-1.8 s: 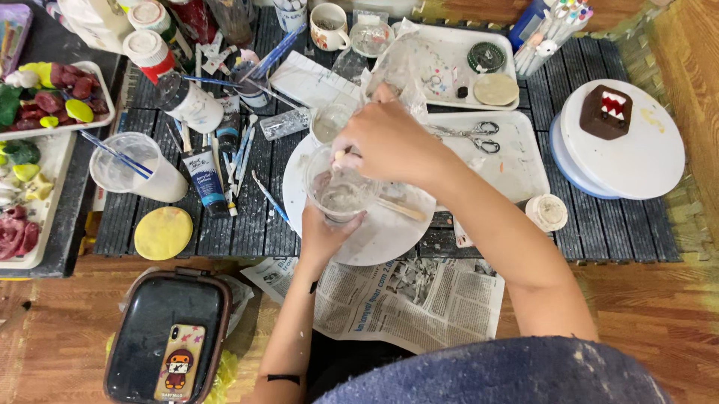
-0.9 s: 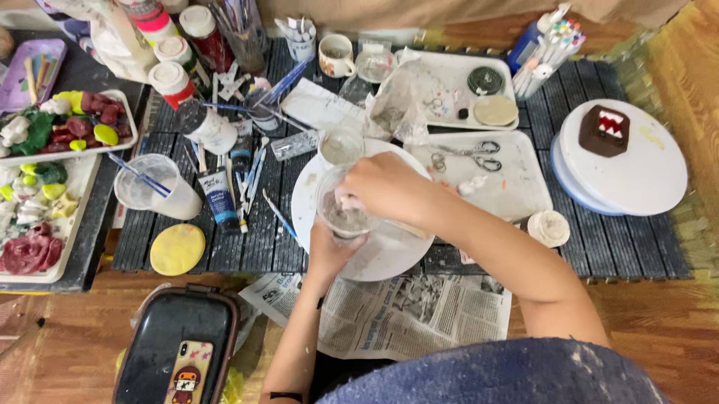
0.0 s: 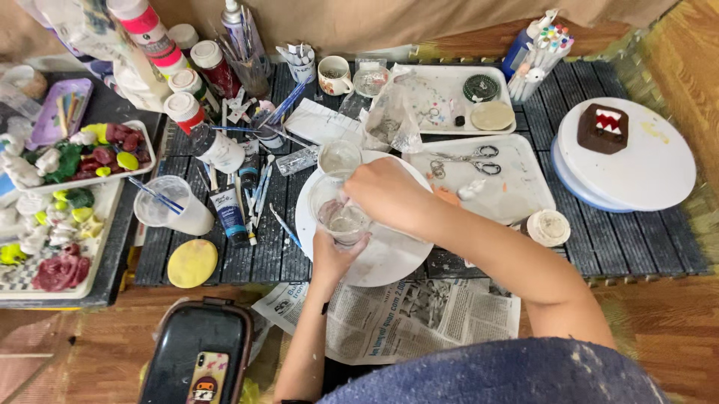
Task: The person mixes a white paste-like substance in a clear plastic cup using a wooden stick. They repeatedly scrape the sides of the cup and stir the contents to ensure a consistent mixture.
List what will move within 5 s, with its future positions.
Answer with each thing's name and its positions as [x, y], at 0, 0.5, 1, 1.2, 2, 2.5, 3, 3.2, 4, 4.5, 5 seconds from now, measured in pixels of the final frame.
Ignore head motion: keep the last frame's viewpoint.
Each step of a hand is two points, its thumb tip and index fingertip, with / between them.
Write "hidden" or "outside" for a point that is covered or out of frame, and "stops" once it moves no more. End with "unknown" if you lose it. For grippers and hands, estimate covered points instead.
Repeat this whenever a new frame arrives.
clear plastic mixing cup: [342, 211] [348, 210] [363, 223] [355, 222] [358, 220] [354, 222] [355, 229] [357, 225] [388, 231] [396, 235] [394, 235]
paste-coated wooden stirring stick: hidden hidden [361, 221] [356, 223] [352, 207] hidden hidden hidden [387, 228] [390, 230] [393, 232]
left hand: [371, 237]/[343, 202] [371, 241]/[346, 204] [374, 247]/[343, 205] [378, 250]/[348, 209] [377, 250]/[346, 207] [379, 251]/[346, 208] [381, 252]/[349, 211] [382, 252]/[348, 211] [377, 262]/[376, 207] [385, 262]/[382, 208] [390, 253]/[377, 205]
right hand: [360, 198]/[358, 197] [357, 206]/[360, 204] [378, 216]/[378, 213] [369, 212]/[366, 204] [363, 195]/[362, 191] [363, 202]/[358, 198] [364, 203]/[364, 200] [361, 201]/[359, 196] [423, 232]/[407, 223] [424, 233]/[399, 227] [416, 237]/[405, 221]

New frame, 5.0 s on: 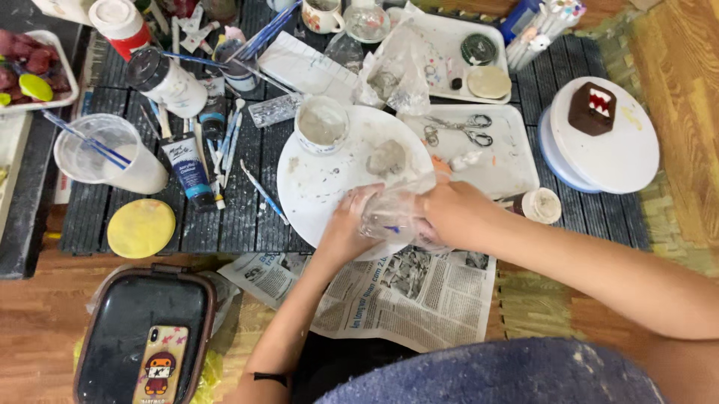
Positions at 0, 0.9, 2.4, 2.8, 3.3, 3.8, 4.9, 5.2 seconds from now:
clear plastic mixing cup: [395, 215] [398, 211] [407, 236] [408, 237] [404, 235] [412, 237] stops
paste-coated wooden stirring stick: [395, 213] hidden hidden hidden hidden hidden [404, 239] [417, 239]
left hand: [388, 234]/[381, 183] [387, 238]/[381, 182] [394, 257]/[399, 208] [390, 258]/[401, 209] [394, 255]/[399, 206] [399, 255]/[401, 201] [397, 255]/[402, 208] [400, 258]/[402, 207]
right hand: [421, 220]/[409, 202] [415, 215]/[399, 207] [443, 250]/[444, 248] [444, 248]/[441, 237] [418, 242]/[406, 243] [435, 249]/[426, 241] [436, 257]/[428, 245] [458, 252]/[445, 239]

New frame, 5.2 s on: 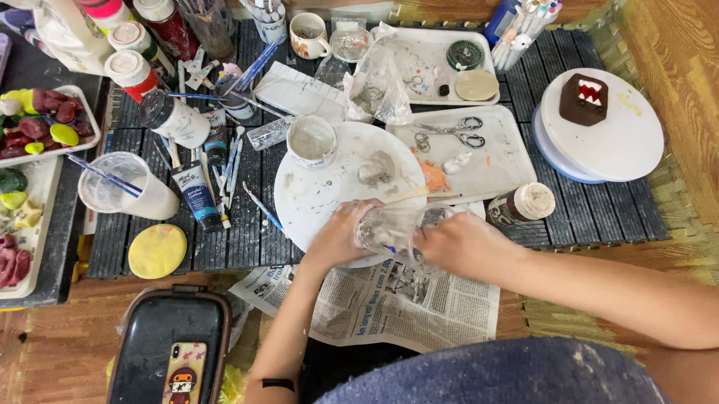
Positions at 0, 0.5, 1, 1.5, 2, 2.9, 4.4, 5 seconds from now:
clear plastic mixing cup: [393, 233] [398, 233] [398, 231] [399, 231] [397, 248] [343, 225] [338, 225] [337, 225]
paste-coated wooden stirring stick: [398, 233] [401, 231] [404, 228] [400, 237] [396, 245] [395, 223] [390, 225] [404, 202]
left hand: [385, 253]/[381, 204] [390, 252]/[383, 203] [388, 251]/[381, 203] [393, 253]/[381, 205] [383, 256]/[387, 214] [355, 254]/[337, 210] [357, 247]/[327, 208] [358, 248]/[331, 212]
right hand: [439, 243]/[425, 230] [418, 245]/[396, 230] [429, 239]/[415, 226] [427, 246]/[420, 236] [417, 267]/[413, 252] [418, 236]/[410, 222] [403, 233]/[398, 215] [433, 217]/[429, 202]

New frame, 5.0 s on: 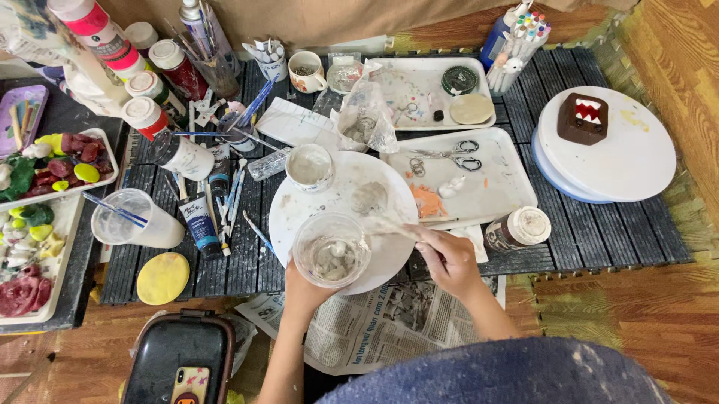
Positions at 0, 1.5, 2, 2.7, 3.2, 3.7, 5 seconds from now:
paste-coated wooden stirring stick: [393, 228] [379, 274] [394, 235] [362, 241] [386, 247] [403, 247] [420, 227]
right hand: [422, 241]/[416, 227] [423, 288]/[409, 267] [421, 246]/[416, 232] [413, 249]/[390, 237] [430, 261]/[407, 248] [443, 252]/[430, 242] [437, 243]/[439, 230]

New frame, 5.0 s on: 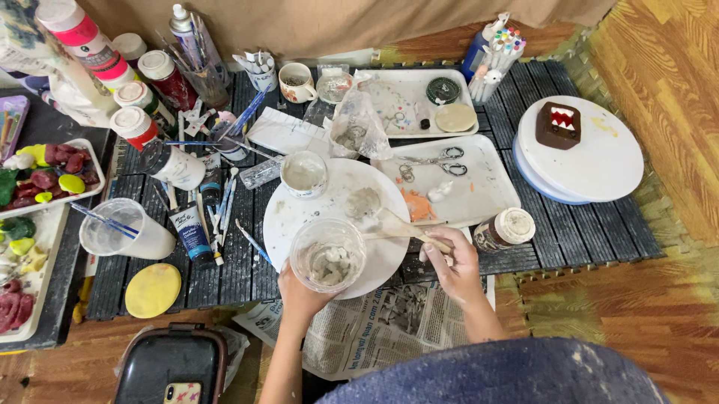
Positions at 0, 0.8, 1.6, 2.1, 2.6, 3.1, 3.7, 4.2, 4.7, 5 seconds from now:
clear plastic mixing cup: [328, 256] [332, 262] [363, 270] [367, 293] [368, 284] [367, 276] [369, 274] [362, 277] [304, 250] [272, 234]
paste-coated wooden stirring stick: [411, 230] [377, 260] [407, 275] [370, 268] [357, 275] hidden hidden hidden [314, 263] [280, 243]
left hand: [346, 280]/[320, 247] [339, 274]/[322, 248] [348, 278]/[332, 249] [350, 279]/[339, 249] [350, 279]/[341, 247] [348, 278]/[341, 247] [351, 279]/[343, 248] [348, 280]/[342, 248] [337, 275]/[299, 252] [312, 262]/[279, 236]
right hand: [428, 246]/[429, 233] [420, 264]/[409, 255] [449, 279]/[432, 265] [402, 286]/[388, 277] [391, 279]/[375, 263] [370, 278]/[367, 268] [381, 282]/[375, 273] [382, 282]/[354, 258] [358, 227]/[356, 202] [344, 220]/[348, 192]

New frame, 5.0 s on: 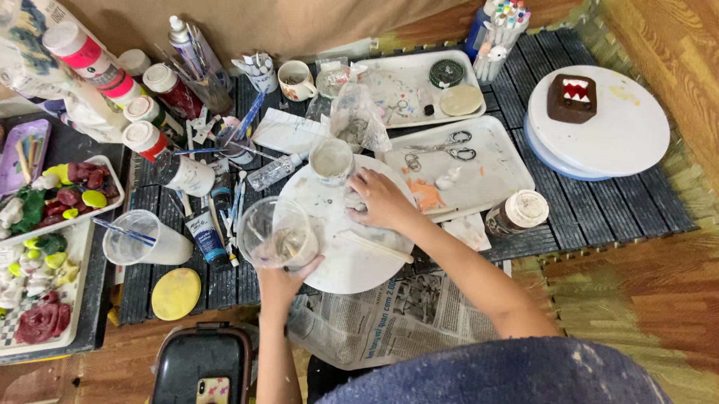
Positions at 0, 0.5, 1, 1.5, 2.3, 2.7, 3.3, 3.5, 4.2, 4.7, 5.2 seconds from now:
clear plastic mixing cup: [277, 235] [267, 212] [249, 211] stops
paste-coated wooden stirring stick: [286, 242] [277, 222] [259, 224] stops
pale wooden sculpting knife: [377, 246] [377, 246] [377, 246] [293, 266] [214, 255] [232, 250] [231, 255] [231, 257] [230, 263] stops
blue sculpting tool: [264, 243] [264, 243] [264, 243] [264, 243] [264, 243] [264, 243] [277, 259] [282, 265] [303, 290] [335, 275] [335, 267]
stained white turntable: [345, 223] [345, 224] [338, 220] [327, 220] stops
left hand: [321, 259]/[287, 235] [310, 241]/[278, 218] [366, 292]/[353, 268] [332, 305]/[331, 296] [252, 278]/[233, 273] [265, 271]/[243, 264] [256, 238]/[241, 239] [245, 226]/[241, 230] [273, 292]/[271, 290] [321, 274]/[321, 269] [322, 273]/[319, 268]
right hand: [351, 215]/[352, 186] [345, 207]/[357, 196] [340, 208]/[349, 185] [337, 205]/[344, 191] [322, 201]/[334, 201] [329, 204]/[336, 202] [326, 203]/[332, 202] [329, 204]/[335, 202] [319, 308]/[317, 284] [340, 288]/[347, 279] [343, 284]/[351, 274]

